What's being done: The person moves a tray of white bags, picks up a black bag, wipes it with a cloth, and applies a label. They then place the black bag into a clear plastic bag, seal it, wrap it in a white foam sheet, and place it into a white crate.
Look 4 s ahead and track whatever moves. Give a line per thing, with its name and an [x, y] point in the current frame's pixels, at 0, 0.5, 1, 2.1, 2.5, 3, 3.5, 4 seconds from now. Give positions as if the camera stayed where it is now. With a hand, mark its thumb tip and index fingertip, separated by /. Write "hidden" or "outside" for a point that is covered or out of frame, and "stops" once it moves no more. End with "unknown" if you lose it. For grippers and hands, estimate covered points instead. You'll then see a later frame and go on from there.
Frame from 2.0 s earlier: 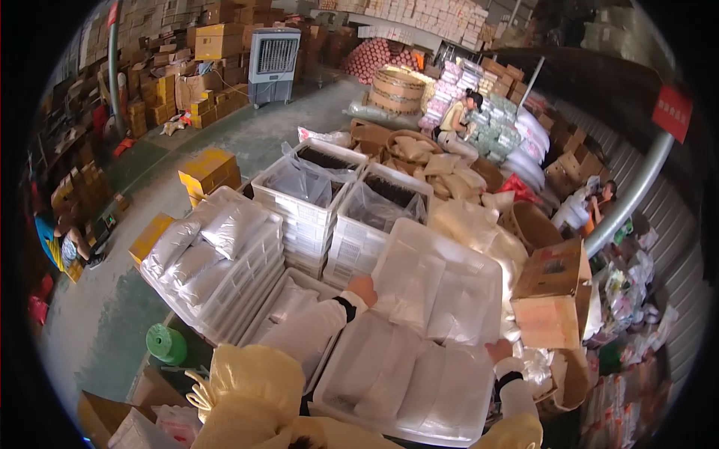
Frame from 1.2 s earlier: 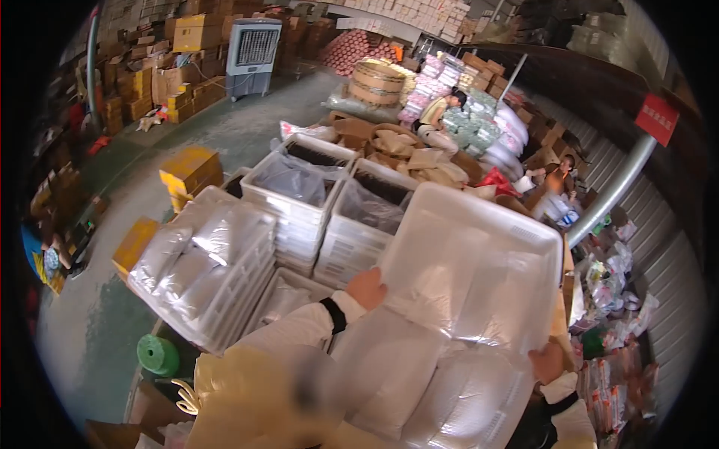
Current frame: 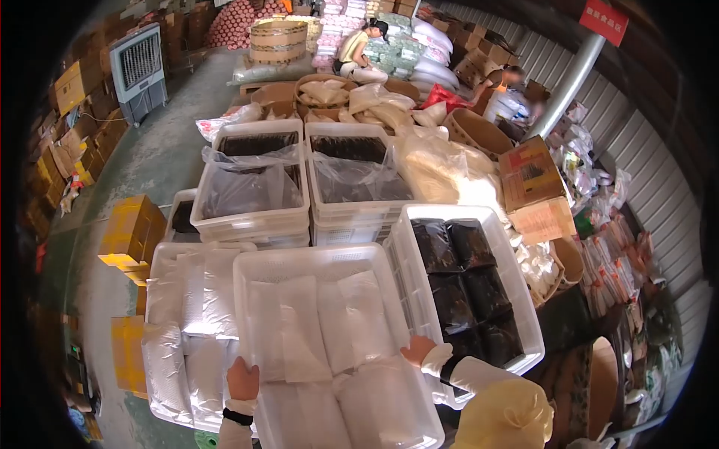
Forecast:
white plastic tray of white bags: [331, 365] [335, 353] [336, 357] [330, 349] [326, 344] [324, 334] [320, 338] [323, 344]
left hand: [254, 367]/[247, 368] [274, 368]/[263, 363] [279, 365]/[271, 366] [283, 361]/[280, 364] [282, 356]/[278, 358] [280, 342]/[276, 342] [302, 400]/[281, 400] [300, 410]/[305, 414]
right hand: [401, 349]/[412, 350] [398, 345]/[402, 346] [394, 352]/[395, 353] [382, 349]/[385, 352] [373, 350]/[378, 353] [369, 336]/[374, 339] [374, 376]/[382, 372] [369, 399]/[369, 398]

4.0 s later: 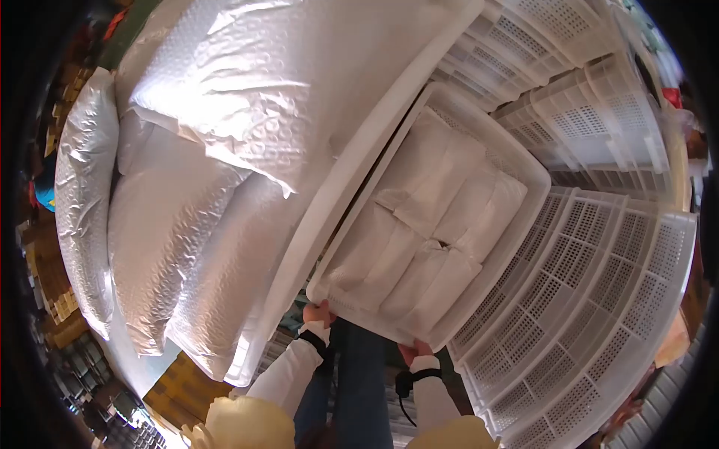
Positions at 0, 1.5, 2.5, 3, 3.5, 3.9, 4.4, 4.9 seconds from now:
white plastic tray of white bags: [427, 230] [455, 259] stops
left hand: [325, 297]/[327, 304] [550, 441]/[566, 419] [560, 428]/[575, 409] [563, 438]/[579, 420] [590, 433]/[604, 421] [601, 389]/[588, 373] [623, 367]/[607, 355] [632, 357]/[610, 349]
right hand: [416, 338]/[415, 331] outside [596, 388]/[636, 363] [596, 384]/[644, 355] [610, 392]/[634, 364] [576, 437]/[583, 419] [612, 394]/[625, 373] [610, 396]/[633, 362]

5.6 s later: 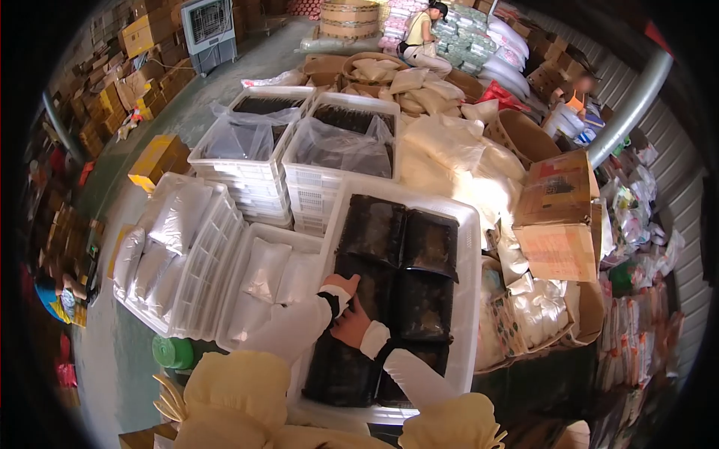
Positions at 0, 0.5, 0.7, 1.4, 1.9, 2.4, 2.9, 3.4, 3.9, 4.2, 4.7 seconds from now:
black sealed bag: [364, 290] [365, 288] [367, 285] [358, 280] [358, 282] [370, 287] [370, 282] [363, 375] [284, 387] [218, 327] [253, 320]
left hand: [358, 276]/[343, 289] [362, 278]/[349, 285] [362, 282]/[346, 286] [363, 287]/[347, 289] [366, 297]/[336, 278] [376, 301]/[340, 280] [379, 296]/[344, 275] [324, 393]/[338, 332] [256, 379]/[269, 351] [202, 318]/[207, 307] [246, 310]/[239, 312]
right hand: [331, 328]/[328, 313] [319, 322]/[310, 310] [322, 322]/[316, 314] [330, 328]/[330, 320] [337, 330]/[332, 319] [395, 274]/[386, 276] [388, 260]/[372, 268] [364, 420]/[408, 369] [281, 405]/[319, 384] [206, 333]/[234, 327] [256, 315]/[267, 321]

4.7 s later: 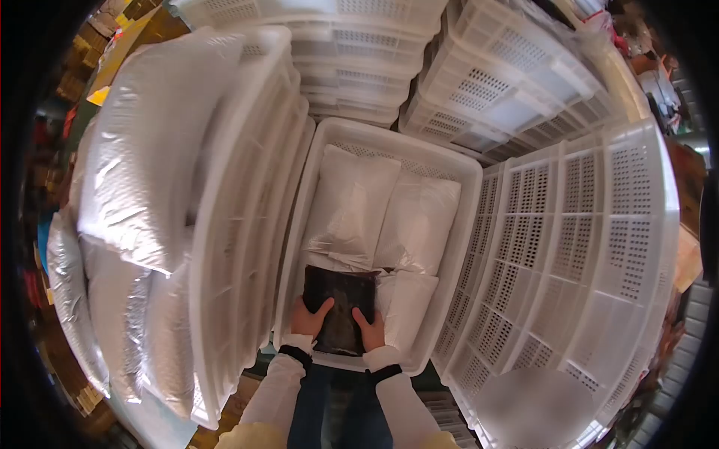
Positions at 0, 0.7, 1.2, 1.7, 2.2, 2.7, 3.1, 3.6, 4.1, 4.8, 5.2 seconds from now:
left hand: [332, 301]/[309, 295] [459, 426]/[464, 395] outside outside [302, 444]/[300, 422] outside/[305, 447] [300, 429]/[303, 420] [308, 414]/[308, 412] [349, 413]/[351, 410] [317, 421]/[322, 418] [241, 315]/[243, 310]
right hand: [354, 309]/[364, 306] outside outside outside outside outside outside [240, 417]/[249, 416] [275, 412]/[287, 413] [257, 412]/[267, 412] [217, 386]/[224, 385]

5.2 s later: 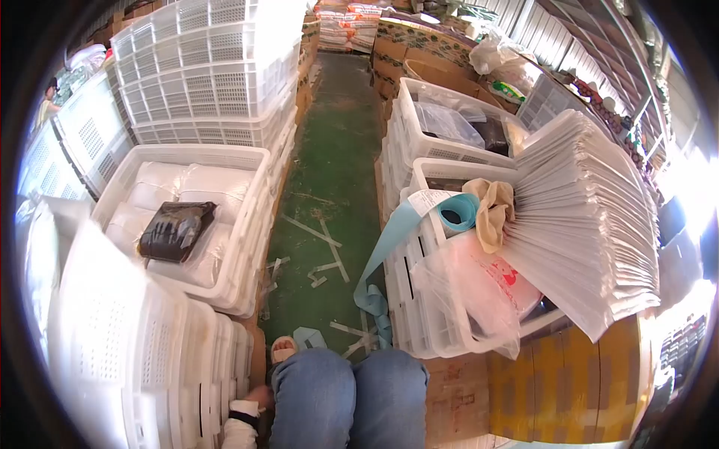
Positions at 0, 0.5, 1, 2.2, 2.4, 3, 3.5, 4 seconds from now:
black sealed bag: [176, 230] [176, 230] [176, 230] [173, 232] [173, 235] [197, 217] [277, 198] [422, 352]
left hand: [275, 397]/[274, 395] [262, 395]/[257, 399] [261, 385]/[253, 386] [196, 246]/[169, 256] [185, 243]/[172, 258] [197, 237]/[185, 253] [218, 283]/[171, 230] outside/[397, 415]
right hand: [406, 432]/[404, 422] [418, 416]/[415, 407] [436, 427]/[430, 418] [178, 202]/[196, 205] [172, 209]/[197, 209] [194, 203]/[225, 201] [304, 287]/[338, 235] [531, 345]/[506, 313]

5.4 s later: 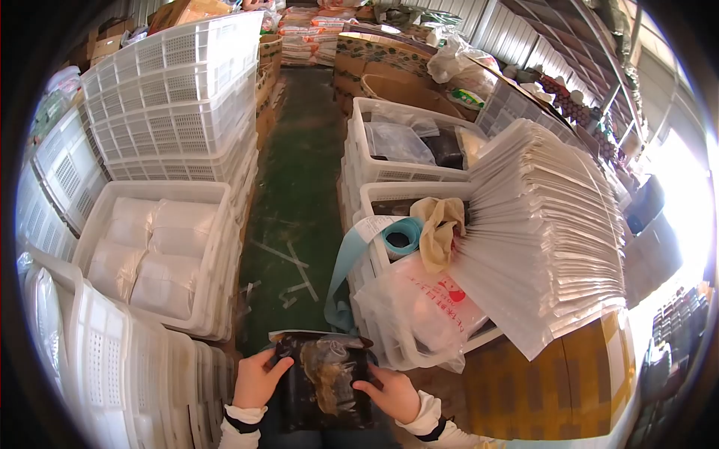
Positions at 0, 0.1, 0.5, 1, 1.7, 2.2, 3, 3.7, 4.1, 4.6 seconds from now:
black sealed bag: [325, 379] [323, 380] [311, 378] [317, 373] [315, 368] [320, 369] [308, 380] [293, 379] [299, 375] [307, 373]
beige cloth: [439, 229] [439, 229] [439, 229] [439, 229] [439, 229] [439, 229] [370, 243] [321, 368] [321, 378] [339, 383]
left hand: [290, 362]/[280, 354] [290, 363]/[278, 356] [298, 378]/[266, 353] [271, 327]/[257, 339] [349, 249]/[347, 240] [329, 395]/[318, 359] [258, 395]/[231, 363] [310, 423]/[271, 374] [311, 416]/[263, 366] [309, 409]/[265, 363]
right hand: [355, 387]/[372, 361] [349, 378]/[369, 357] [327, 349]/[337, 335] [302, 390]/[286, 358] [357, 398]/[350, 369] [407, 360]/[397, 354] [390, 257]/[379, 258] [315, 364]/[305, 334] [277, 349]/[279, 321] [327, 352]/[336, 321]

